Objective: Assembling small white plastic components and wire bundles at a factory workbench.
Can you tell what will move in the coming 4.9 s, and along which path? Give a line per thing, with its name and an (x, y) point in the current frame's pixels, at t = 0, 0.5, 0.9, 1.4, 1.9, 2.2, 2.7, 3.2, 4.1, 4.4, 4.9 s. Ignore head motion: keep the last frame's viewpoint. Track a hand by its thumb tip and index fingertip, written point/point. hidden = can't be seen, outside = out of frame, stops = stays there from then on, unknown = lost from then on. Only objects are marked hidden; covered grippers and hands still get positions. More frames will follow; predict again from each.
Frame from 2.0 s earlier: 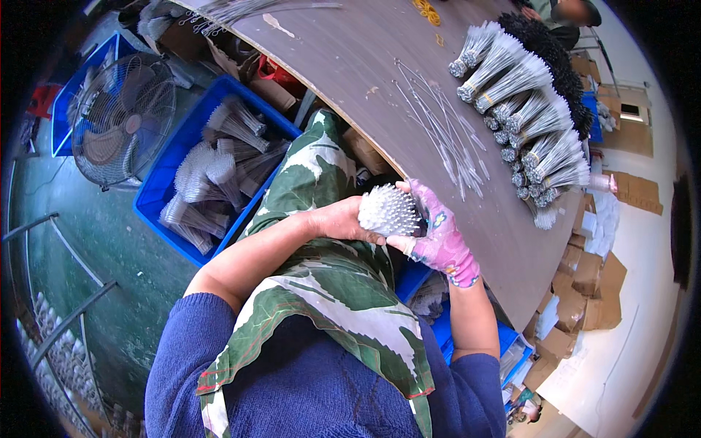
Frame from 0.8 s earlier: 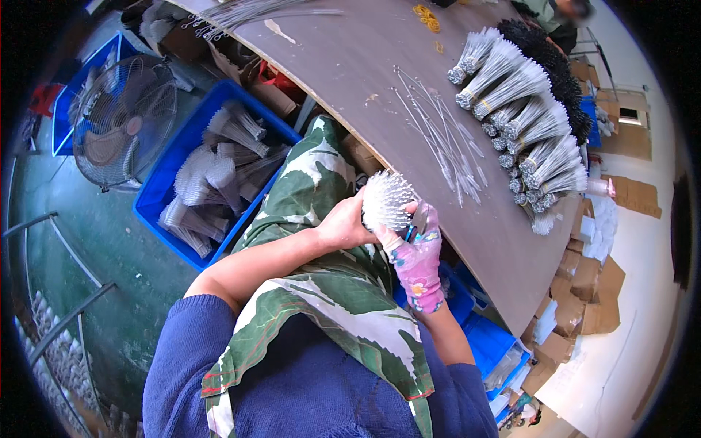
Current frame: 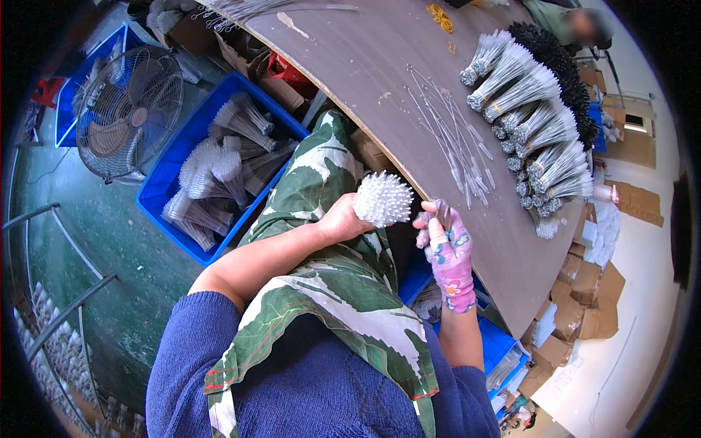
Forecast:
bundle of white-bristled wire brushes: (382, 201) (384, 200) (386, 209) (387, 215) (391, 218) (397, 254) (390, 258) (390, 255) (391, 251) (390, 248) (390, 230)
small blue-handled scissors: (442, 217) (443, 225) (421, 241) (422, 242) (435, 241) (426, 221) (430, 220) (424, 212) (425, 208) (419, 208) (441, 196)
left hand: (383, 223)/(388, 209) (385, 225)/(389, 210) (381, 224)/(383, 207) (379, 224)/(385, 205) (384, 229)/(389, 216) (383, 271)/(395, 248) (387, 227)/(399, 218) (392, 220)/(394, 210) (397, 217)/(396, 212) (397, 215)/(395, 212) (369, 256)/(383, 200)
right hand: (434, 220)/(426, 206) (435, 224)/(422, 222) (424, 227)/(407, 244) (415, 230)/(403, 249) (439, 232)/(425, 242) (411, 228)/(411, 216) (409, 220)/(415, 216) (403, 214)/(409, 210) (410, 210)/(410, 207) (408, 207)/(409, 202) (430, 186)/(421, 185)

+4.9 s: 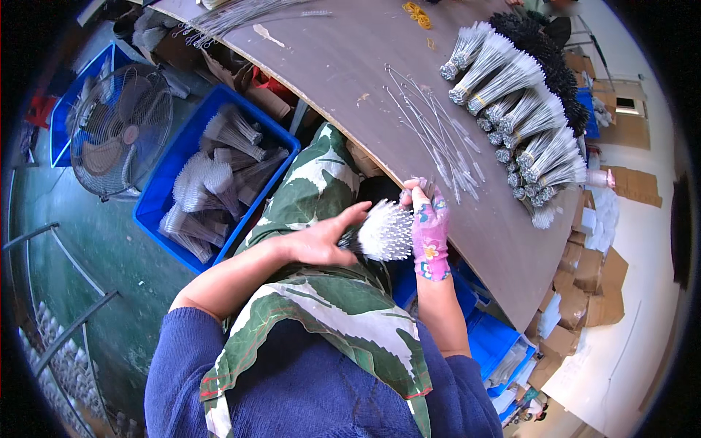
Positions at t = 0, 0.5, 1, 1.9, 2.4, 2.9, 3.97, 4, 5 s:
bundle of white-bristled wire brushes: (380, 232) (384, 204) (386, 201) (387, 203) (383, 207) (379, 208) (381, 212) (381, 212) (384, 218)
small blue-handled scissors: (428, 195) (440, 201) (448, 202) (432, 201) (427, 205) (425, 206) hidden hidden hidden
left hand: (361, 259)/(371, 202) (397, 237)/(404, 203) (395, 234)/(402, 207) (390, 231)/(392, 210) (381, 225)/(387, 209) (375, 219)/(383, 207) (378, 221)/(381, 209) (378, 221)/(382, 208) (377, 227)/(383, 211)
right hand: (417, 185)/(407, 185) (444, 175)/(430, 163) (437, 188)/(424, 184) (420, 201)/(416, 190) (414, 205)/(410, 193) (413, 207)/(409, 195) (414, 223)/(417, 222) (414, 224)/(416, 223) (414, 220)/(423, 225)

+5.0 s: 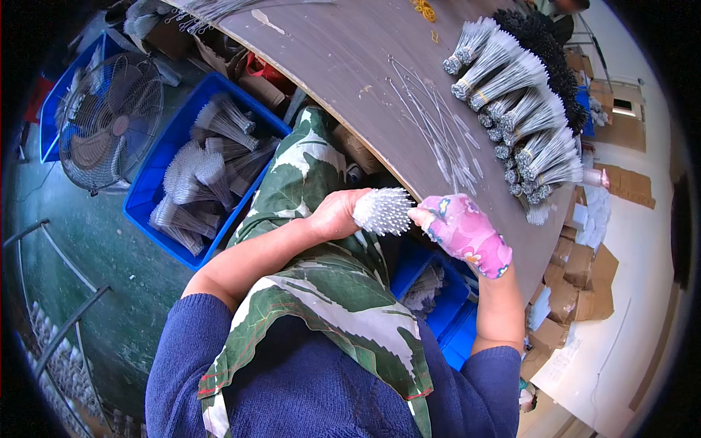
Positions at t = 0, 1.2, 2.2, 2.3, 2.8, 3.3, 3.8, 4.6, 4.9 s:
bundle of white-bristled wire brushes: (380, 211) (378, 190) (384, 182) (392, 180) (426, 199) (426, 204) (428, 206) (429, 212) (422, 208)
small blue-handled scissors: hidden (440, 192) (448, 200) (459, 194) (483, 211) (484, 226) (484, 226) (492, 221) (490, 245)
left hand: (374, 220)/(379, 204) (382, 219)/(388, 186) (393, 203)/(394, 177) (401, 201)/(404, 174) (433, 224)/(436, 205) (435, 221)/(434, 209) (434, 220)/(434, 211) (436, 236)/(439, 216) (431, 226)/(430, 210)
right hand: (414, 216)/(422, 220) (419, 207)/(421, 185) (420, 199)/(431, 176) (432, 192)/(444, 172) (461, 199)/(481, 184) (465, 219)/(484, 204) (468, 217)/(485, 202) (476, 211)/(484, 207) (482, 232)/(484, 220)

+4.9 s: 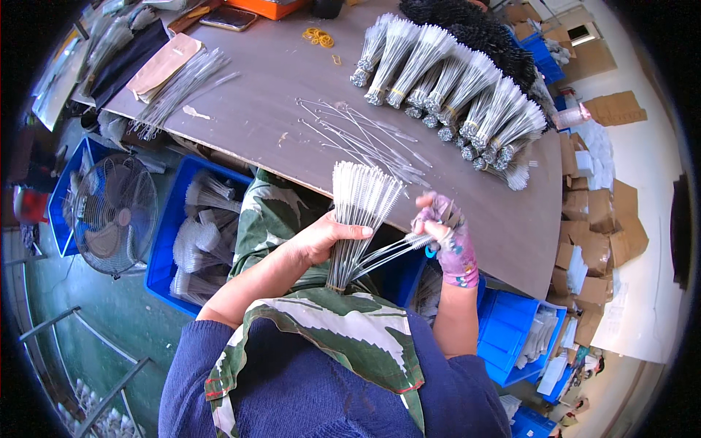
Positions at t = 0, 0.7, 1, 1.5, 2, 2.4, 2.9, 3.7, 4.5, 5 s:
small blue-handled scissors: (437, 230) (433, 200) (437, 202) (416, 175) (421, 176) (425, 182) (421, 192) (410, 179) hidden hidden
left hand: (373, 233)/(376, 218) (375, 236)/(379, 221) (373, 237)/(380, 223) (370, 235)/(377, 221) (369, 233)/(375, 221) (361, 226)/(369, 217) (347, 218)/(360, 210) (367, 228)/(365, 222) (350, 206)/(373, 217) (367, 225)/(375, 214)
right hand: (423, 221)/(422, 209) (418, 209)/(413, 183) (412, 209)/(418, 206) (395, 189)/(389, 162) (397, 180)/(398, 175) (398, 189)/(399, 181) (408, 204)/(399, 188) (395, 198)/(384, 176) (392, 178)/(384, 175) (381, 183)/(372, 163)

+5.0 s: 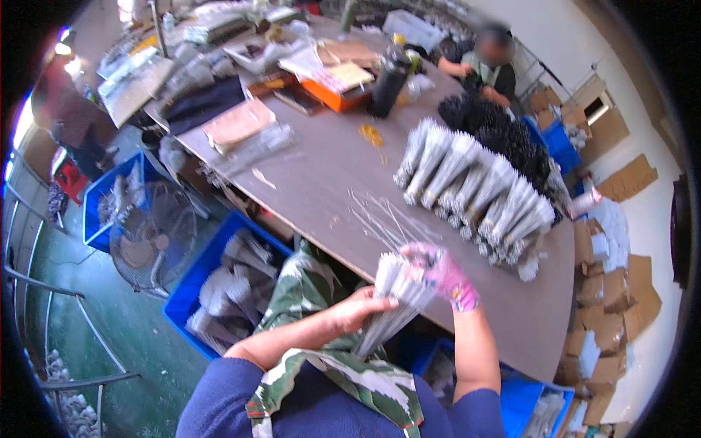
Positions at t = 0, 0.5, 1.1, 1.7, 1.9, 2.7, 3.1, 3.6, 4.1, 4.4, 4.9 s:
bundle of white-bristled wire brushes: (392, 301) (386, 304) (384, 303) (386, 307) (385, 306) (384, 304) (386, 309) (386, 295) (390, 256) (382, 267) (383, 269)
small blue-handled scissors: hidden hidden (417, 265) (418, 264) hidden hidden hidden hidden hidden (405, 311) (422, 291)
left hand: (394, 303)/(400, 296) (399, 304)/(401, 294) (389, 305)/(392, 296) (388, 312)/(390, 302) (390, 312)/(392, 299) (380, 314)/(382, 305) (368, 297)/(368, 291) (379, 321)/(394, 331) (385, 282)/(385, 275) (383, 296)/(383, 288) (384, 296)/(385, 289)
right hand: (410, 270)/(404, 253) (403, 274)/(393, 258) (399, 277)/(406, 272) (409, 274)/(399, 258) (404, 271)/(400, 268) (397, 274)/(398, 272) (399, 283)/(390, 272) (412, 265)/(410, 249) (402, 275)/(410, 265) (411, 278)/(411, 273) (402, 284)/(411, 271)

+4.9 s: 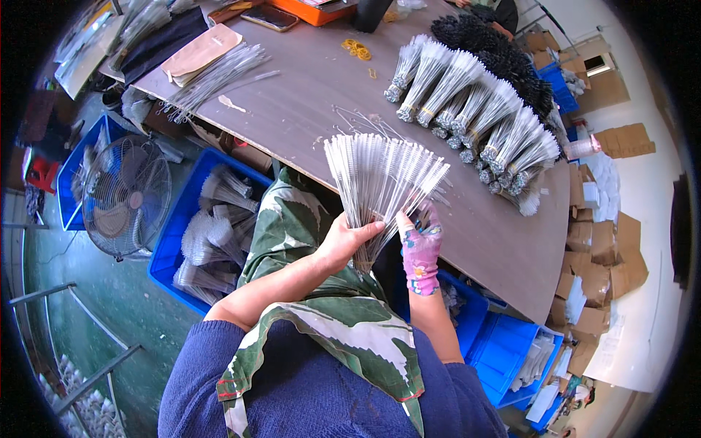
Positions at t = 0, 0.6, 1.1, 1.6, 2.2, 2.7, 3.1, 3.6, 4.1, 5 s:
bundle of white-bristled wire brushes: (378, 194) (393, 194) (388, 206) (381, 219) (387, 217) (390, 219) (388, 226) (356, 223) (363, 234) (366, 242)
small blue-handled scissors: (423, 219) hidden hidden hidden hidden hidden hidden hidden hidden (381, 243)
left hand: (380, 225)/(380, 216) (384, 225)/(387, 221) (389, 239)/(397, 234) (383, 264)/(396, 253) (377, 260)/(402, 237) (374, 263)/(402, 240) (379, 273)/(391, 237) (358, 244)/(364, 225) (363, 247)/(375, 231) (372, 258)/(371, 232)
right hand: (400, 211)/(410, 195) (394, 206)/(404, 194) (394, 208)/(402, 196) (382, 219)/(393, 199) (402, 214)/(420, 198) (409, 218)/(426, 203) (373, 245)/(395, 217) (349, 259)/(374, 224) (393, 254)/(387, 246) (386, 246)/(378, 229)

